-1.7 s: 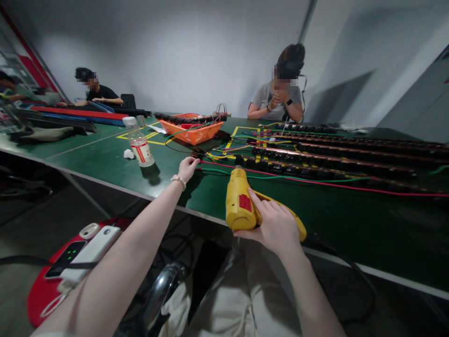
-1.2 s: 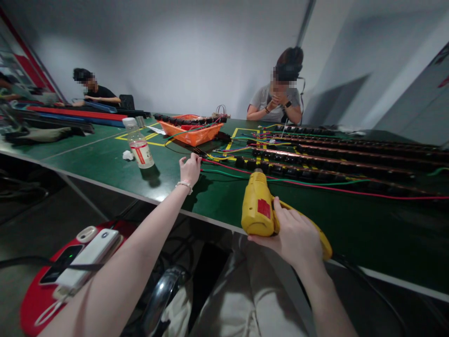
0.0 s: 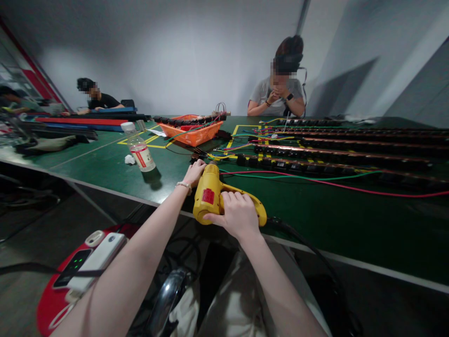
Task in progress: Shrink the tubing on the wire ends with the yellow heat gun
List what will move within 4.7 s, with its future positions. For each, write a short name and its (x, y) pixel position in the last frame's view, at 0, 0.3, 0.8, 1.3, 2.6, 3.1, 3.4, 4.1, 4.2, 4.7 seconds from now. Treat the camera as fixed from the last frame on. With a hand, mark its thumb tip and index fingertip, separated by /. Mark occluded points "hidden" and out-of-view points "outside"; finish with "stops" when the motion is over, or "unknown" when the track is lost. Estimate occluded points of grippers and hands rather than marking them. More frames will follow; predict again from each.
yellow heat gun: (215, 198) (231, 198) (255, 203) (248, 201) (248, 201) (272, 205) (270, 203) (221, 197) stops
left hand: (206, 172)/(208, 169) (215, 176)/(215, 172) (206, 166)/(205, 166) (205, 165)/(204, 167) (201, 160)/(200, 161) (202, 160)/(201, 162) (203, 162)/(202, 164) stops
right hand: (204, 212)/(223, 201) (224, 212)/(240, 200) (249, 221)/(265, 208) (236, 229)/(257, 208) (238, 228)/(258, 205) (264, 227)/(283, 209) (263, 223)/(280, 208) (210, 215)/(232, 203) (207, 212)/(227, 202) (234, 194)/(237, 204)

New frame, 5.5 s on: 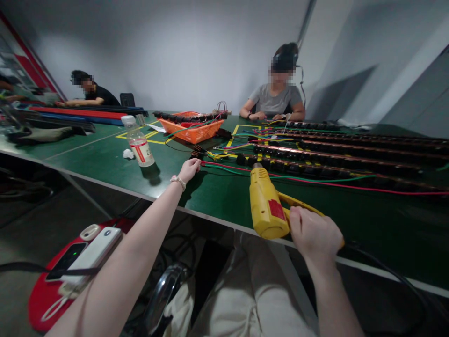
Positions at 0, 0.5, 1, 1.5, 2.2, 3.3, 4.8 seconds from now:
yellow heat gun: (274, 206) (257, 203) (221, 199) (210, 199) (249, 205) (241, 202) (274, 209)
long black harness with colored wires: (298, 170) (299, 168) (303, 170) (307, 169) (309, 168) (312, 170) (308, 171)
right hand: (293, 209)/(295, 220) (272, 206)/(276, 217) (231, 199)/(236, 207) (223, 196)/(225, 203) (264, 203)/(265, 212) (254, 202)/(256, 208) (293, 211)/(293, 218)

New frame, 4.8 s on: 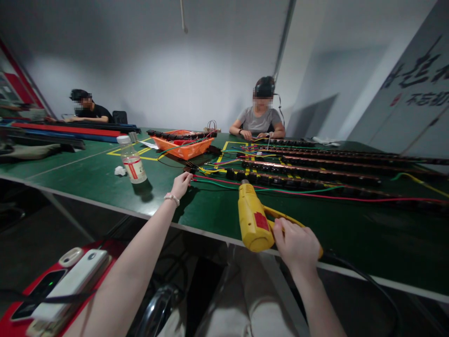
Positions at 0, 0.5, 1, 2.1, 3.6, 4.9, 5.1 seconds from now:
yellow heat gun: (260, 220) (243, 215) (209, 212) (244, 217) (206, 213) (266, 220) (263, 218)
right hand: (276, 220)/(277, 228) (257, 215)/(259, 224) (220, 210)/(224, 218) (261, 219)/(261, 226) (220, 212)/(223, 220) (284, 219)/(284, 230) (280, 218)/(281, 230)

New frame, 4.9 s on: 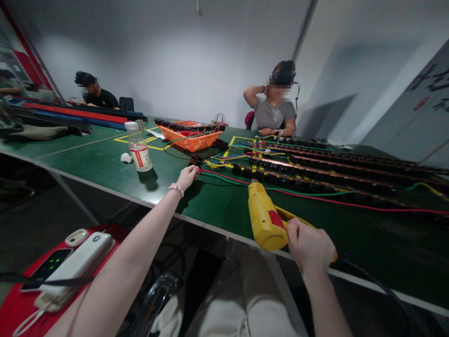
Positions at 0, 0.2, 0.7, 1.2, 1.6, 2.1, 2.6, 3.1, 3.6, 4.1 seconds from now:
yellow heat gun: (272, 219) (269, 217) (234, 208) (209, 204) (216, 206) (250, 214) (259, 215) (215, 205) (231, 212) (283, 222)
long black harness with colored wires: (293, 183) (294, 183) (291, 181) (289, 181) (289, 181) (294, 182) (295, 181) (304, 183) (307, 178) (322, 181)
left hand: (198, 167)/(198, 175) (198, 167)/(198, 174) (199, 167)/(198, 175) (199, 168)/(198, 175) (198, 166)/(198, 173) (198, 166)/(198, 173) (198, 167)/(198, 174) (200, 170)/(198, 177) (211, 169)/(209, 168) (236, 170)/(236, 166)
right hand: (292, 220)/(291, 231) (287, 219)/(287, 230) (250, 208)/(251, 217) (224, 204)/(225, 211) (233, 205)/(232, 212) (271, 216)/(268, 223) (278, 218)/(277, 227) (227, 206)/(230, 213) (245, 211)/(245, 220) (303, 224)/(299, 232)

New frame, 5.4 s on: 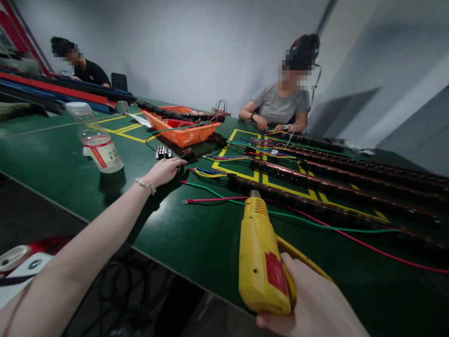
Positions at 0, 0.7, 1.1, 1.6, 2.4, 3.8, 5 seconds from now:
yellow heat gun: (270, 259) (228, 234) (219, 227) (219, 227) (186, 221) (229, 228) (180, 224)
long black harness with colored wires: (305, 202) (292, 196) (288, 195) (290, 197) (296, 204) (314, 215) (307, 213)
left hand: (177, 169)/(187, 163) (195, 175)/(198, 171) (193, 169)/(199, 169) (193, 170)/(197, 169) (189, 166)/(184, 173) (188, 166)/(183, 174) (185, 175)/(187, 171)
right hand: (257, 308)/(275, 277) (210, 274)/(233, 248) (198, 263)/(225, 239) (195, 261)/(225, 244) (152, 261)/(191, 232) (208, 262)/(235, 244) (149, 267)/(188, 232)

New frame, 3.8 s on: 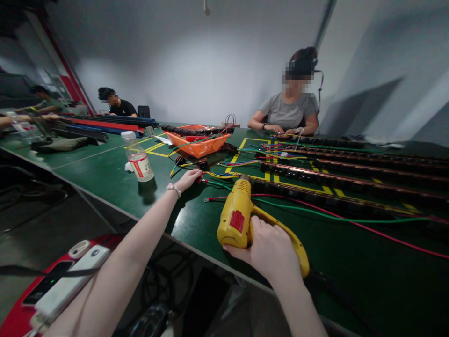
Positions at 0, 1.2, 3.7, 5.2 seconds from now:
yellow heat gun: (244, 219) (203, 215) (243, 219) (217, 218)
long black harness with colored wires: (314, 198) (310, 199) (310, 202) (301, 198)
right hand: (227, 244)/(250, 232) (182, 244)/(209, 222) (258, 210)/(258, 202) (224, 199)/(222, 207)

